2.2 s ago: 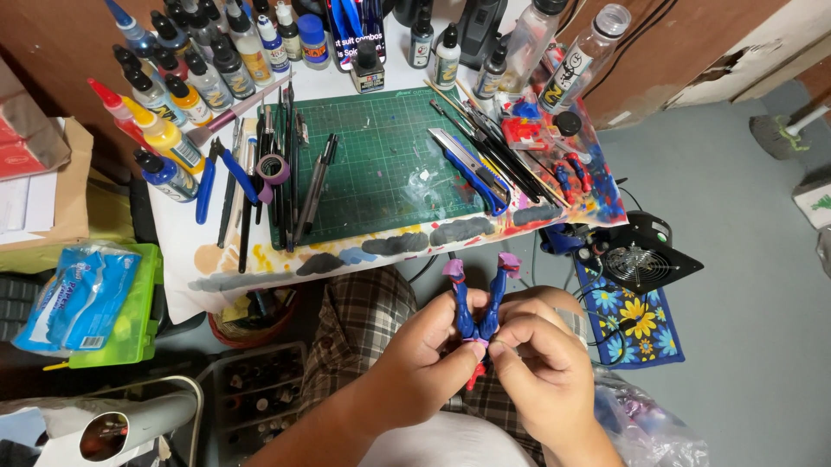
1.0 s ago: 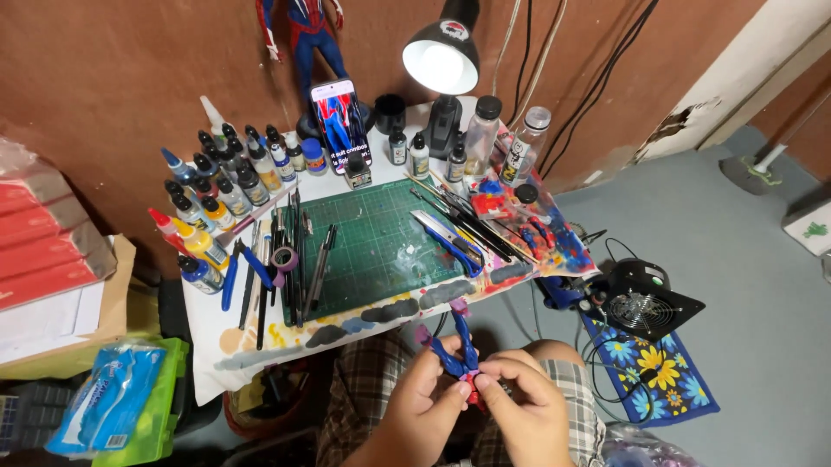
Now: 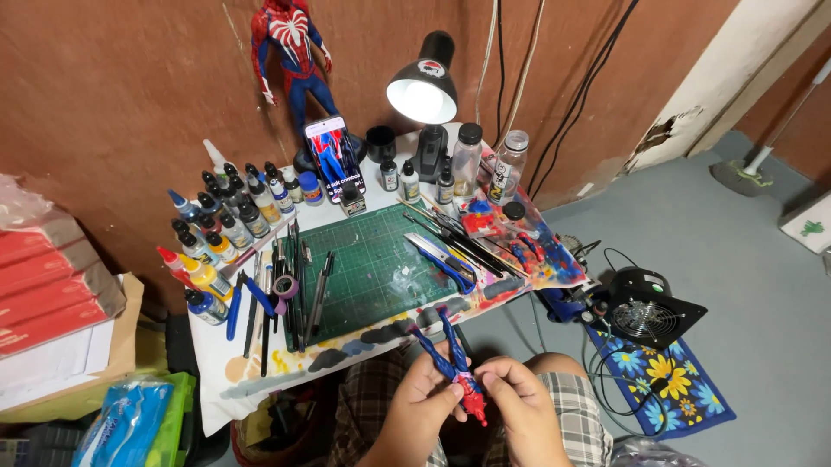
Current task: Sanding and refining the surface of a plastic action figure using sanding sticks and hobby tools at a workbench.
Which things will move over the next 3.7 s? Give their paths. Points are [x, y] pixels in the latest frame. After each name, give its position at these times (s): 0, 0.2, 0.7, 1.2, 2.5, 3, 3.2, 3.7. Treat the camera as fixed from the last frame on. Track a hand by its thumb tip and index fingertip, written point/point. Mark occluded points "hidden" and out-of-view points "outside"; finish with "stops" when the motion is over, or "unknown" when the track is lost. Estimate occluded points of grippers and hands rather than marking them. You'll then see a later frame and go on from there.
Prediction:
small red and blue action figure: [461, 374] [452, 365] [373, 343] [347, 325] [357, 284] stops
purple masking tape roll: [286, 287] [286, 287] [286, 287] [286, 287] [285, 285] [318, 296] [370, 356] [406, 437]
left hand: [462, 388]/[462, 343] [455, 376]/[455, 341] [375, 353]/[369, 317] [348, 338]/[352, 307] [265, 296]/[283, 287] [307, 302]/[323, 301] [367, 364]/[364, 363] [400, 438]/[383, 446]
right hand: [489, 375]/[479, 377] [490, 372]/[480, 367] [481, 343]/[478, 337] [458, 311]/[456, 301] [501, 354]/[498, 347] [456, 362]/[458, 353] [405, 379]/[411, 338] [425, 428]/[429, 435]

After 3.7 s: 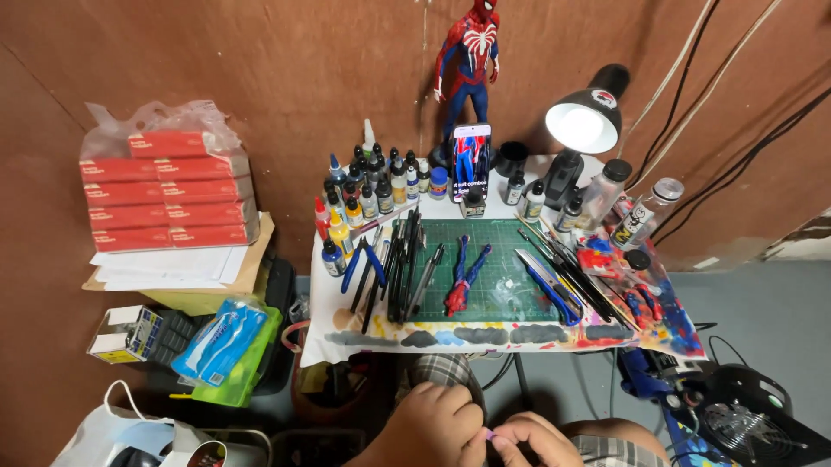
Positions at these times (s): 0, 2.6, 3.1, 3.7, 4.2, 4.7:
small red and blue action figure: [462, 279] [462, 279] [469, 285] [537, 376] [541, 385] [527, 384]
purple masking tape roll: [487, 435] hidden hidden [411, 253] stops
strip of purple tape: hidden hidden [558, 430] [595, 318] [590, 317] [586, 405]
left hand: [474, 434]/[458, 435] [469, 250]/[449, 260] [462, 257]/[447, 271] [544, 347]/[518, 363] [536, 376]/[524, 380] [524, 367]/[522, 373]

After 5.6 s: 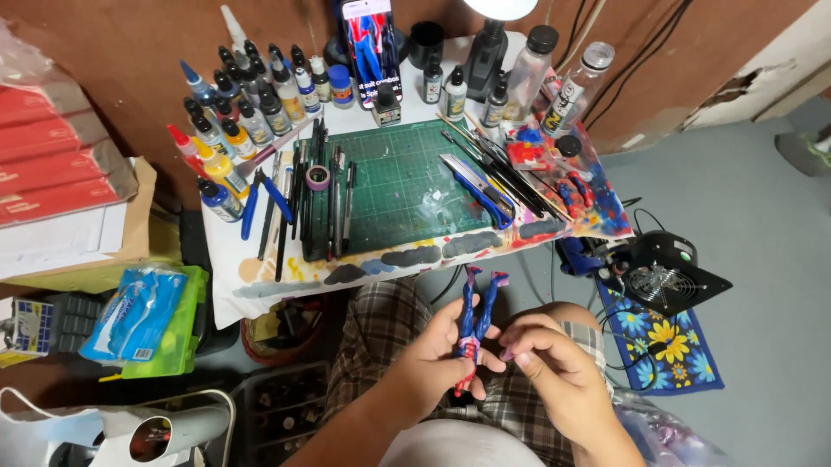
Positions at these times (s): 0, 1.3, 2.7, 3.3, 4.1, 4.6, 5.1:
small red and blue action figure: [470, 336] [479, 341] stops
strip of purple tape: [508, 353] [479, 359] stops
left hand: [472, 360]/[476, 297] [482, 366]/[494, 305] [480, 368]/[495, 312] [487, 365]/[510, 319] [487, 366]/[505, 308] [482, 354]/[491, 323] [480, 355]/[490, 324]
right hand: [520, 353]/[511, 352] [494, 357]/[511, 351] [495, 356]/[514, 345] [492, 357]/[515, 342] [500, 361]/[510, 332] [497, 363]/[513, 336] [497, 360]/[516, 341]

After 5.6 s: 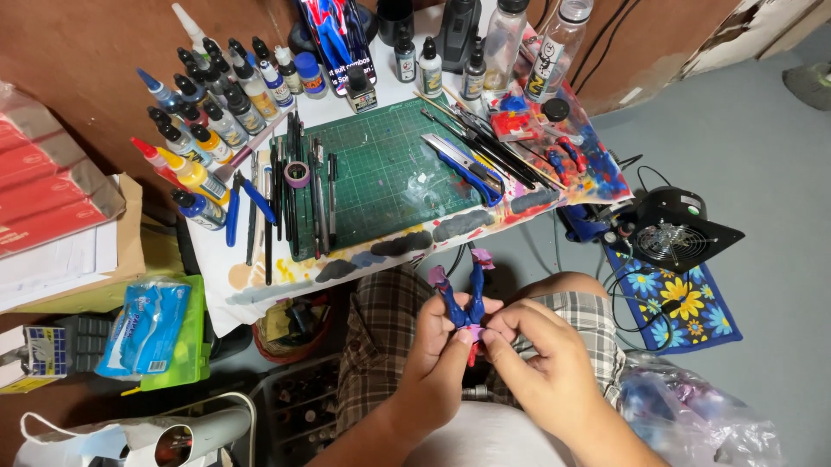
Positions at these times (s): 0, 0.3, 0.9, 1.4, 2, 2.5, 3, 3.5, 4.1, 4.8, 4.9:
small red and blue action figure: [469, 323] [467, 321] [467, 323] [467, 322] [464, 319] [465, 316] [357, 202] [360, 177] [351, 185] stops
purple masking tape roll: [296, 174] [296, 174] [296, 174] [296, 174] [296, 174] [296, 174] [296, 174] [296, 174] [292, 168] [443, 282] [446, 283]
strip of purple tape: [471, 332] [468, 330] [469, 332] [469, 331] [465, 333] [464, 332] hidden hidden [347, 192] stops
left hand: [465, 335]/[472, 302] [468, 336]/[474, 307] [471, 337]/[476, 311] [466, 332]/[473, 304] [468, 333]/[472, 303] [464, 327]/[477, 299] [366, 210]/[371, 187] [357, 185]/[355, 165] [275, 190]/[298, 175] [444, 301]/[433, 290] [445, 300]/[442, 288]
right hand: [489, 333]/[496, 343] [488, 332]/[497, 353] [488, 332]/[496, 352] [493, 330]/[498, 337] [485, 330]/[509, 339] [482, 324]/[508, 331] [497, 304]/[502, 299] [496, 303]/[500, 301] [492, 300]/[495, 298] [455, 297]/[452, 276] [457, 297]/[455, 284]

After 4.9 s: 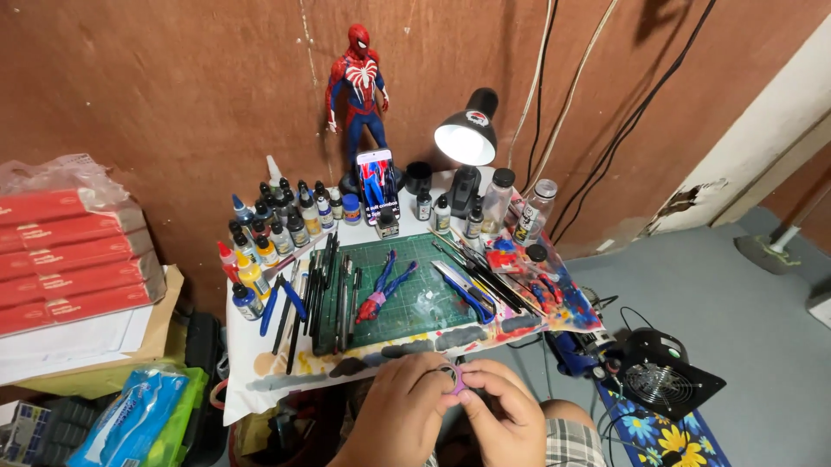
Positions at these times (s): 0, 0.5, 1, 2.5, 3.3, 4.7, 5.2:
small red and blue action figure: [380, 293] [380, 293] [380, 293] [380, 293] [381, 294] [448, 364] [452, 365]
purple masking tape roll: [453, 380] [467, 392] [472, 406] hidden [327, 284] stops
strip of purple tape: [378, 298] [378, 298] [378, 298] [378, 298] hidden [438, 374] [445, 376]
strip of purple tape: hidden hidden hidden [480, 404] [492, 402] [464, 372] [469, 358]
left hand: [452, 394]/[450, 383] [456, 399]/[465, 401] [465, 414]/[464, 418] [327, 284]/[332, 284] [379, 302]/[364, 299] [452, 377]/[438, 349] [453, 390]/[445, 352]
right hand: [462, 391]/[461, 379] [472, 404]/[473, 373] [488, 399]/[485, 412] [491, 406]/[500, 407] [507, 406]/[509, 400] [478, 376]/[487, 379] [484, 364]/[494, 364]

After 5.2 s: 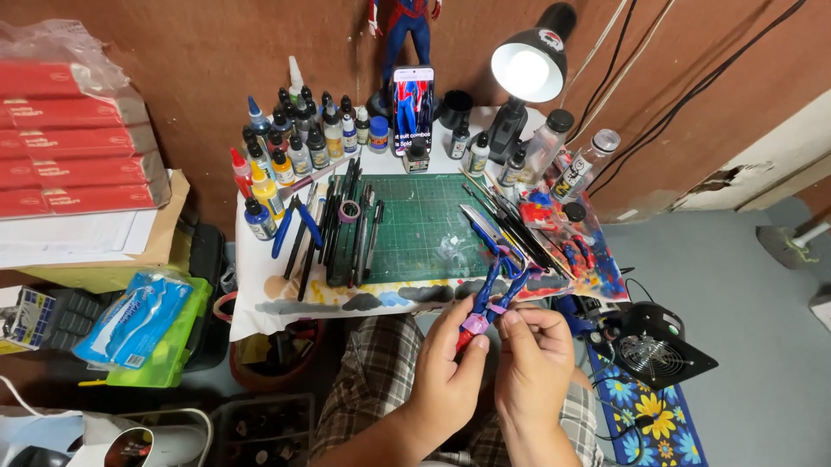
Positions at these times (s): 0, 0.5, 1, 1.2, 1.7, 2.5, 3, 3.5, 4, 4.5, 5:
small red and blue action figure: [482, 314] [488, 329] [494, 345] [495, 346] [498, 346] [495, 347] [494, 349] [498, 349] [497, 347] [496, 348] [481, 333]
strip of purple tape: [496, 309] [503, 325] [499, 356] [501, 356] [501, 357] [491, 356] [489, 356] [496, 352] [490, 345] [485, 339] [481, 333]
left hand: [478, 338]/[474, 299] [489, 352]/[501, 319] [497, 369]/[508, 338] [501, 367]/[511, 343] [501, 368]/[512, 347] [494, 357]/[508, 350] [495, 358]/[510, 352] [489, 354]/[508, 351] [494, 360]/[509, 358] [498, 359]/[513, 356] [478, 341]/[489, 335]
right hand: [511, 317]/[522, 318] [520, 328]/[529, 326] [519, 348]/[518, 354] [519, 350]/[520, 357] [518, 351]/[518, 357] [511, 355]/[513, 357] [505, 358]/[514, 344] [532, 363]/[521, 350] [513, 352]/[514, 346] [511, 352]/[517, 347] [521, 354]/[516, 342]

